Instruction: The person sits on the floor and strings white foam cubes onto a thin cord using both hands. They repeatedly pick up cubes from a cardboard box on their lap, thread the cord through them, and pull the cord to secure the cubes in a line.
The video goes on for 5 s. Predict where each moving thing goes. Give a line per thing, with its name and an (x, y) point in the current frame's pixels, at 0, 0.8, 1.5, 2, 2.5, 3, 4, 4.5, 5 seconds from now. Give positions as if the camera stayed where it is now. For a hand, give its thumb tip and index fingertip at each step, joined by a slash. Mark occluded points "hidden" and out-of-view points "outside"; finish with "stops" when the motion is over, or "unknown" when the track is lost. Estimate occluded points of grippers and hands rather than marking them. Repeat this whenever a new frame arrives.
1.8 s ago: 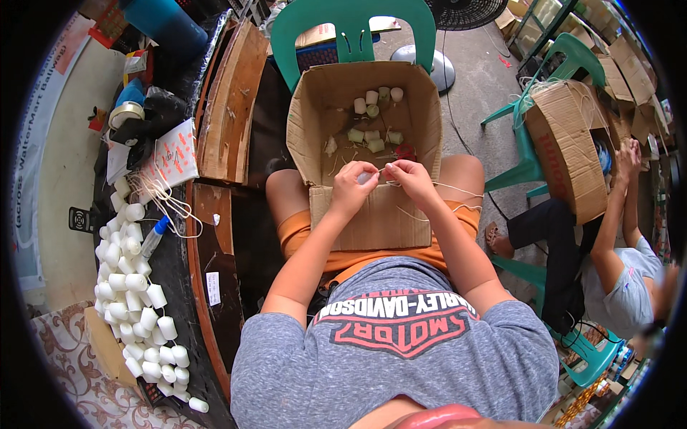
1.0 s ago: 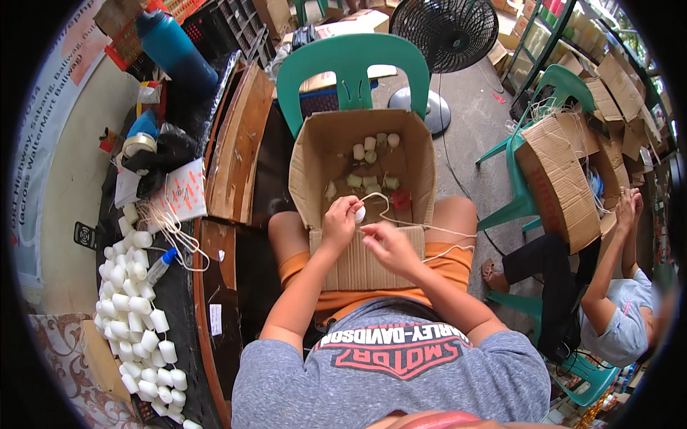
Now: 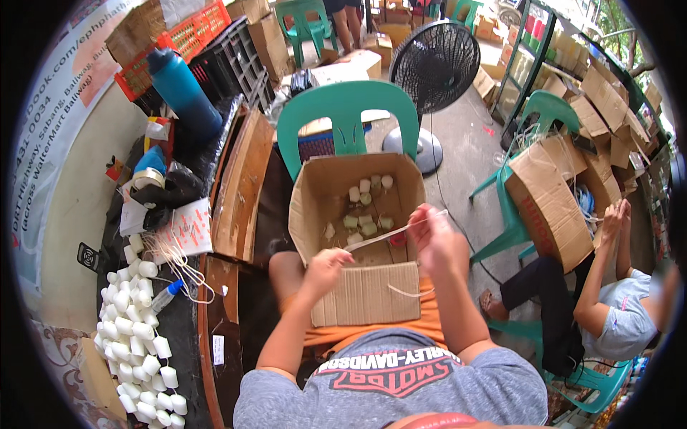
thin white cord: (384, 235) (349, 257) (359, 258) (370, 238) (369, 242) (367, 241) (359, 255) stops
white foam cylinder: (364, 245) (406, 218) (368, 228) stops
white foam cylinder: (353, 194) (353, 194) (353, 194) (344, 199) (345, 207) (345, 220) (335, 240) (321, 240) (335, 235)
left hand: (345, 256)/(348, 260) (383, 265)/(383, 263) (339, 221)/(337, 209) (348, 202)/(339, 194) (350, 211)/(341, 200) (333, 215)/(351, 213) (329, 238)/(345, 234) (315, 238)/(328, 236) (340, 239)/(333, 226)
right hand: (431, 212)/(422, 208) (400, 230)/(386, 221) (393, 234)/(384, 241) (404, 244)/(399, 243) (390, 259)/(395, 256) (390, 238)/(390, 232) (361, 256)/(370, 257) (383, 239)/(386, 238) (393, 243)/(392, 239)

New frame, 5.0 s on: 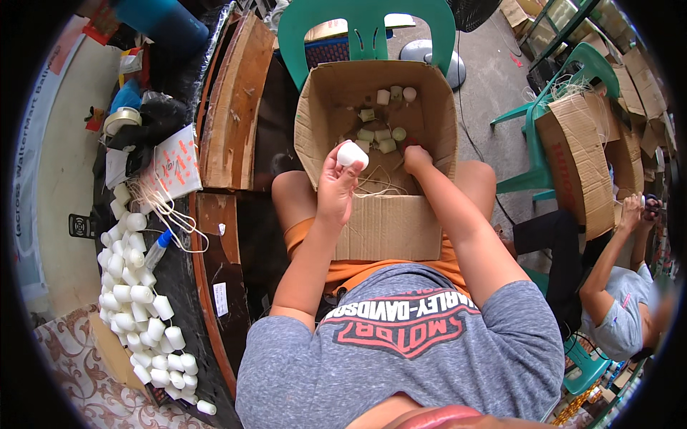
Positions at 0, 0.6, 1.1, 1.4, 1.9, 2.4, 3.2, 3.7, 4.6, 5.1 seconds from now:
thin white cord: (378, 187) (378, 187) (378, 187) (378, 187) (378, 187) (378, 187) (375, 171) (376, 171) (389, 180) (390, 172)
white foam cylinder: (352, 157) (348, 163) (362, 170) (364, 172) (391, 182) (354, 157) (343, 148) (357, 154) (368, 165) (362, 165)
thin dark metal needle: hidden hidden (415, 153) (413, 170) (427, 196) (493, 225) hidden hidden hidden hidden
left hand: (358, 162)/(349, 144) (363, 176)/(344, 151) (373, 181)/(358, 159) (374, 183)/(361, 159) (394, 191)/(386, 166) (361, 169)/(347, 147) (325, 151)/(344, 141) (333, 156)/(357, 147) (347, 170)/(355, 150) (343, 173)/(348, 152)
right hand: (411, 163)/(410, 159) (392, 147)/(392, 148) (402, 161)/(404, 153) (398, 174)/(400, 166) (414, 189)/(406, 166) (467, 211)/(450, 170) (387, 180)/(384, 178) (382, 179)/(384, 175) (389, 176)/(393, 171) (391, 179)/(395, 171)

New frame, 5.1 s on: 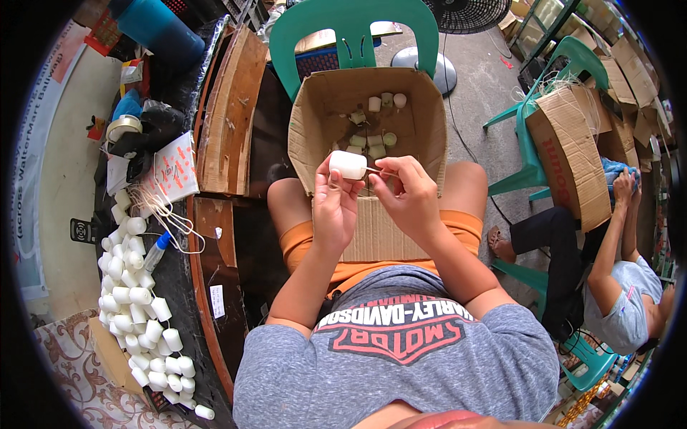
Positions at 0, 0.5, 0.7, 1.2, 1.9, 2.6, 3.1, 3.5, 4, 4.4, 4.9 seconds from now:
thin white cord: (375, 171) (378, 170) (372, 170) (368, 172) (377, 162) (363, 190) (459, 202) (396, 150) (374, 172) (365, 161) (371, 167)
white foam cylinder: (377, 151) (377, 151) (377, 151) (377, 151) (377, 151) (377, 151) (377, 151) (378, 107) (377, 192) (368, 182) (371, 194)
white foam cylinder: (348, 165) (348, 166) (345, 165) (343, 165) (352, 146) (345, 183) (371, 196) (361, 192) (367, 188) (351, 169) (364, 189)
left hand: (331, 174)/(336, 155) (336, 175)/(333, 155) (333, 173)/(330, 154) (334, 176)/(330, 154) (359, 160)/(351, 137) (310, 155)/(316, 144) (371, 179)/(394, 186) (366, 182)/(372, 182) (364, 180)/(369, 179) (342, 159)/(351, 152) (368, 180)/(369, 179)
right hand: (377, 178)/(380, 170) (379, 177)/(381, 161) (383, 176)/(391, 153) (374, 179)/(387, 147) (393, 187)/(391, 174) (400, 191)/(411, 147) (452, 208)/(427, 197) (432, 158)/(433, 136) (388, 167)/(384, 165) (389, 174)/(386, 176) (383, 166)/(382, 162)

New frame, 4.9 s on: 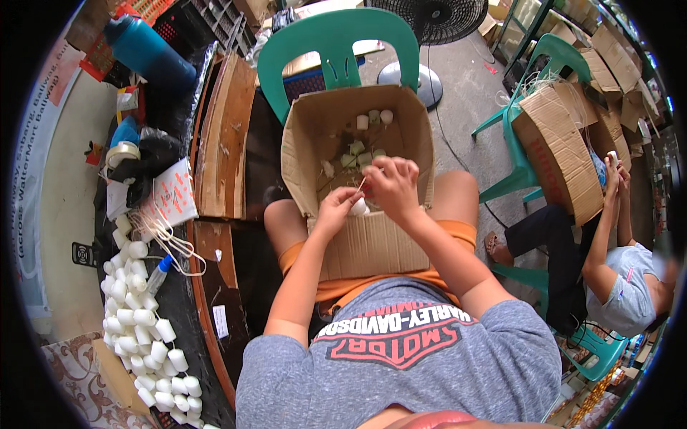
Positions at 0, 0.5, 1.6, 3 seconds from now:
thin white cord: (362, 184) (359, 190) (355, 187) (387, 191)
white foam cylinder: (356, 206) (356, 207) (354, 198) (346, 187)
left hand: (360, 197)/(361, 196) (353, 193)/(352, 191) (354, 188)/(353, 185) (340, 178)/(341, 179)
right hand: (373, 183)/(371, 178) (363, 197)/(366, 195) (360, 197)/(361, 193) (424, 196)/(434, 202)

